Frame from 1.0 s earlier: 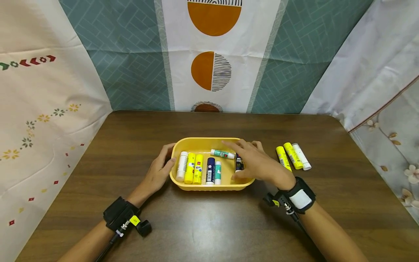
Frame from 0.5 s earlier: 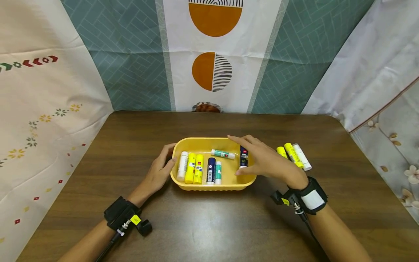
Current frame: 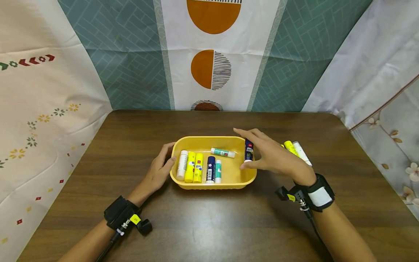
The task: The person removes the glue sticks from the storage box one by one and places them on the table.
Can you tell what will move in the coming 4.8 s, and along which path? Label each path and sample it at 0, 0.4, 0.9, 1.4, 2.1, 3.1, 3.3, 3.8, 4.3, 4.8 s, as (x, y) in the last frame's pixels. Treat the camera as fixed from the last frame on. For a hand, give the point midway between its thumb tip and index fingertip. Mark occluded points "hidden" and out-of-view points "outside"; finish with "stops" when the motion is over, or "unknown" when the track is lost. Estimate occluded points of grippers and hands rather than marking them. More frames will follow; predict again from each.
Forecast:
dark blue glue stick: (249, 151) (256, 148) (269, 153) (277, 159) (279, 159) stops
right hand: (236, 150) (245, 145) (257, 149) (264, 154) (268, 156) (260, 147) (261, 146) (261, 144) (259, 140) (245, 139)

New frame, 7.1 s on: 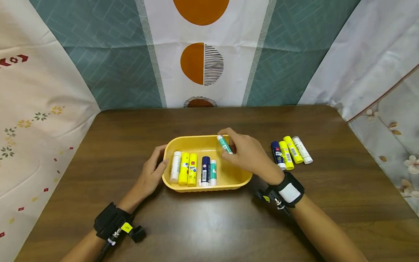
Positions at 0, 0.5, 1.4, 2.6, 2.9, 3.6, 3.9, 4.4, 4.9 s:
green and white glue stick: (225, 146) (264, 138) (269, 156) (273, 156) stops
left hand: (167, 152) (167, 153) (167, 153) (166, 152) (166, 153) (173, 158) (176, 165) stops
right hand: (220, 144) (259, 134) (263, 154) (227, 137) (228, 141) stops

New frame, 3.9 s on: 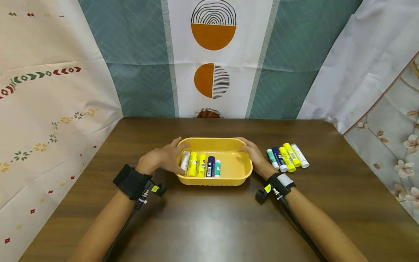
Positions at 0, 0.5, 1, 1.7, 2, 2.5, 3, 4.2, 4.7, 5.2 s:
white glue stick: (185, 162) (185, 161) (184, 161) (186, 161) (188, 159) (184, 153) (170, 144) (172, 159) (173, 168) (173, 168)
left hand: (186, 160) (184, 161) (185, 161) (188, 160) (190, 159) (184, 151) (172, 144) (173, 159) (169, 154) (191, 148)

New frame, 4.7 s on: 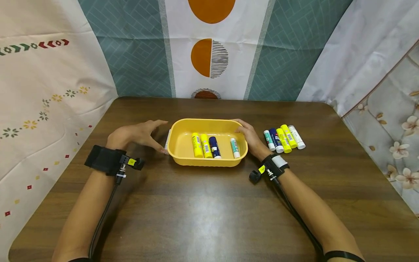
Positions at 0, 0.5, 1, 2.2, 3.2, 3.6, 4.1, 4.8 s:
yellow glue stick: (197, 145) (197, 145) (196, 145) (193, 143) (190, 137) (187, 134) (176, 124) (161, 133)
left hand: (165, 135) (188, 130) (198, 146) (196, 145) (193, 140) (189, 135) (177, 127) (164, 135)

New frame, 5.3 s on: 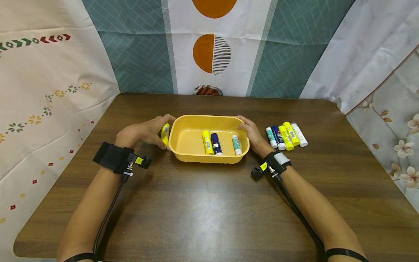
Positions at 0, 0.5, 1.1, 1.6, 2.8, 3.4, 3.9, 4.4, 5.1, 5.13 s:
yellow glue stick: (208, 142) (208, 142) (208, 142) (208, 142) (209, 143) (207, 142) (197, 131) (195, 129) (178, 122) (176, 121)
left hand: (168, 134) (170, 133) (169, 128) (185, 122) (210, 142) (209, 143) (200, 133) (197, 131) (181, 123) (179, 122)

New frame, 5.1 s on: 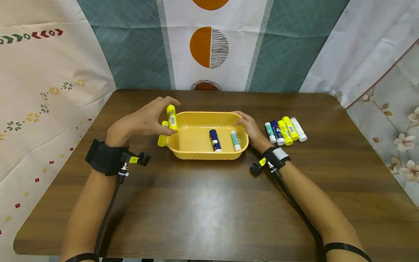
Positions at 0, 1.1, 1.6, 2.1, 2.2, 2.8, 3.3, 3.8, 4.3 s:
yellow glue stick: (172, 118) (157, 130) (155, 133) stops
left hand: (176, 119) (161, 126) (163, 131) (171, 120) (175, 119) (210, 132) (214, 139) (218, 142) (218, 142)

